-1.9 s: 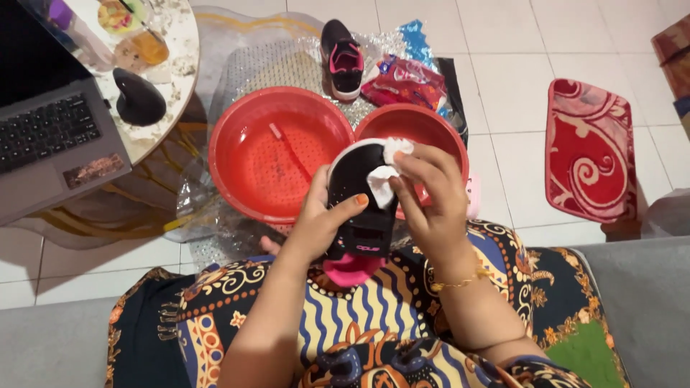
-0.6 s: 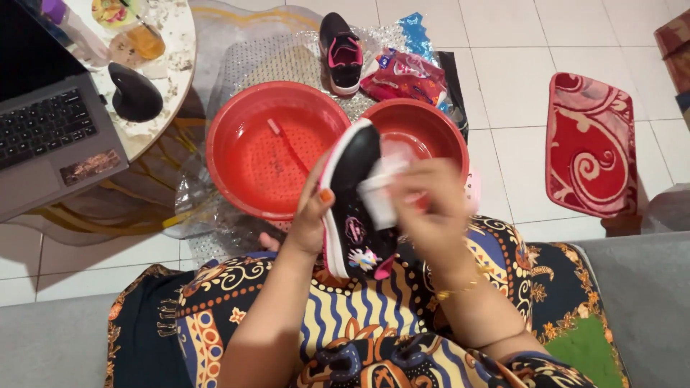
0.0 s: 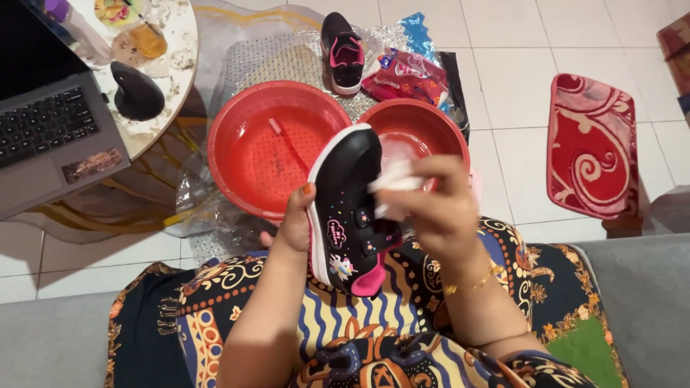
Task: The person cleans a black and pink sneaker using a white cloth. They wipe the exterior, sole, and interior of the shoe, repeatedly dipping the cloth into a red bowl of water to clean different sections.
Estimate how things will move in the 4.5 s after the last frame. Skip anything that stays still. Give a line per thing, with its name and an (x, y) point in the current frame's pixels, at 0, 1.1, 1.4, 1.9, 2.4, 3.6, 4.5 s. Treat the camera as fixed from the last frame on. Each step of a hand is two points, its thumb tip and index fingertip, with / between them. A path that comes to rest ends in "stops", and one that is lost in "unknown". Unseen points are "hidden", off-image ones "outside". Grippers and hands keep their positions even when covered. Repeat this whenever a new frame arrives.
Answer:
white cloth: (395, 183) (363, 206) (371, 204) (365, 204) (406, 181) (416, 174) (398, 182)
left hand: (311, 186)/(344, 173) (300, 180)/(331, 166) (293, 180)/(330, 162) (322, 201)/(338, 145) (313, 192)/(338, 168) (321, 193)/(334, 144) (323, 205)/(343, 154)
right hand: (405, 194)/(383, 196) (365, 202)/(364, 194) (370, 200)/(368, 190) (367, 202)/(373, 195) (407, 176)/(415, 170) (413, 183)/(426, 172) (406, 191)/(411, 188)

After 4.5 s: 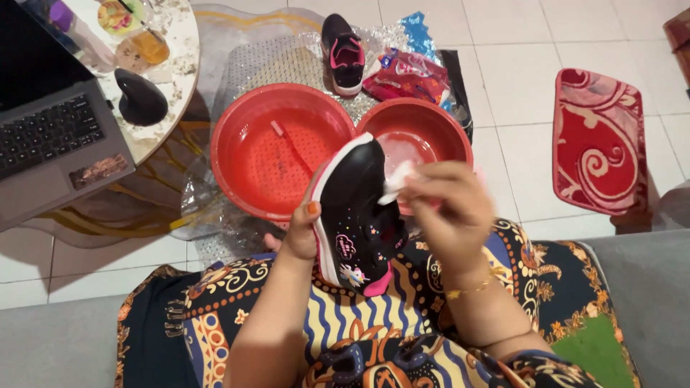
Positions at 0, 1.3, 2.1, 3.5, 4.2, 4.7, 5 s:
black and pink sneaker: (355, 213) (353, 215) (342, 213) (335, 186) (366, 202) (368, 218) (364, 223)
white cloth: (397, 181) (405, 161) (422, 168) (333, 218) (398, 190) (430, 169) (426, 176)
left hand: (323, 205)/(343, 154) (321, 204)/(343, 156) (288, 192)/(327, 165) (316, 170)/(307, 141) (362, 213)/(349, 144) (358, 237)/(369, 159) (351, 246)/(369, 168)
right hand: (405, 190)/(410, 187) (401, 164)/(409, 158) (426, 174)/(434, 167) (342, 225)/(334, 220) (405, 199)/(408, 189) (435, 177)/(444, 166) (430, 182)/(439, 173)

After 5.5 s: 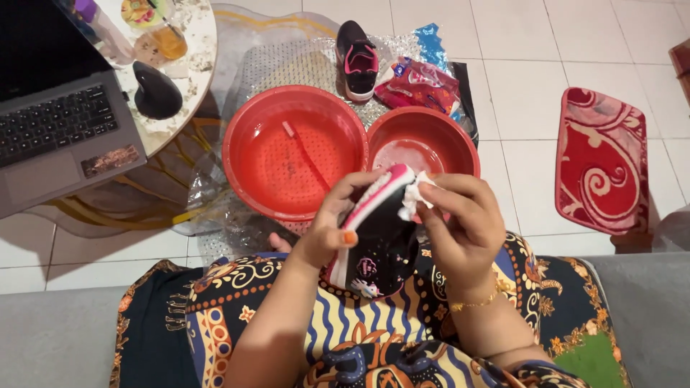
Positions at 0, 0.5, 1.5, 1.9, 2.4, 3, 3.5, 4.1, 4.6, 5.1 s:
black and pink sneaker: (375, 231) (371, 230) (350, 206) (330, 189) (324, 168) (321, 152) (317, 157) (337, 158) stops
white cloth: (416, 195) (441, 183) (376, 204) (369, 204) (373, 206) (409, 178) (348, 219) (355, 218) (391, 188) (374, 196)
left hand: (354, 249)/(382, 176) (345, 241)/(378, 171) (316, 185)/(334, 155) (296, 161)/(295, 147) (276, 155)/(260, 155) (275, 172)/(292, 149) (279, 165)/(331, 144) (332, 172)/(337, 158) (331, 172)/(328, 151) (338, 179)/(330, 152)
right hand: (417, 198)/(425, 188) (445, 189)/(454, 181) (381, 213)/(374, 201) (372, 210)/(366, 202) (375, 222)/(363, 213) (404, 178)/(402, 166) (352, 225)/(339, 221) (361, 221)/(347, 214) (400, 194)/(398, 187) (380, 201)/(370, 202)

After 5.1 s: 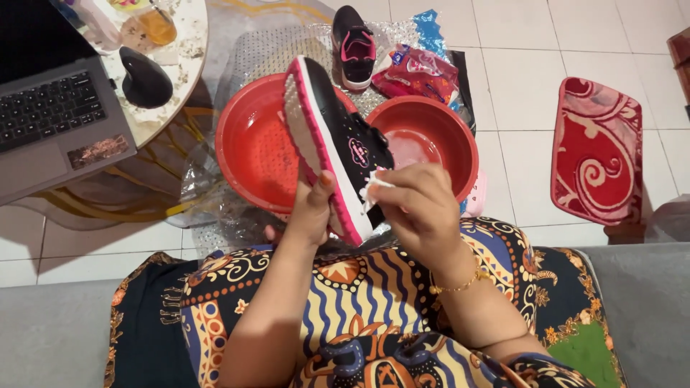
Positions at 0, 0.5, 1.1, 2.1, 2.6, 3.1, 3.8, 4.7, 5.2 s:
black and pink sneaker: (336, 148) (328, 140) (360, 161) (388, 194) (387, 201) (385, 207) (374, 229) (320, 191) (321, 173)
white cloth: (374, 188) (365, 199) (387, 185) (411, 170) (410, 182) (424, 172) (430, 168) (369, 202) (369, 214)
left hand: (336, 170)/(328, 143) (332, 167)/(321, 138) (375, 203)/(358, 150) (370, 213)/(371, 154) (397, 231)/(389, 157) (384, 225)/(382, 161) (364, 229)/(369, 179) (295, 164)/(324, 155) (261, 155)/(305, 138)
right hand: (380, 194)/(369, 194) (375, 206)/(369, 201) (393, 202)/(393, 190) (414, 171)/(412, 161) (420, 194)/(419, 177) (435, 185)/(436, 171) (436, 172)/(439, 162) (368, 206)/(372, 197) (371, 216)/(373, 202)

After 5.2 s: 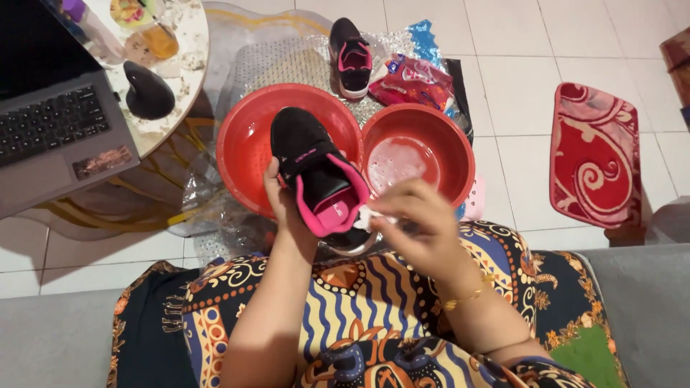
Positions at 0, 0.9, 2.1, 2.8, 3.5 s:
black and pink sneaker: (319, 180) (323, 170) (295, 174) (311, 181) (313, 186)
white cloth: (365, 218) (365, 200) (359, 214) (369, 207) (352, 222)
left hand: (261, 163)/(304, 146) (283, 167)/(314, 168) (241, 172)/(268, 153) (261, 159)/(279, 143) (288, 153)/(300, 139)
right hand: (367, 219)/(369, 206) (373, 212)/(368, 207) (369, 219)/(364, 209) (382, 211)/(382, 202) (357, 221)/(355, 210)

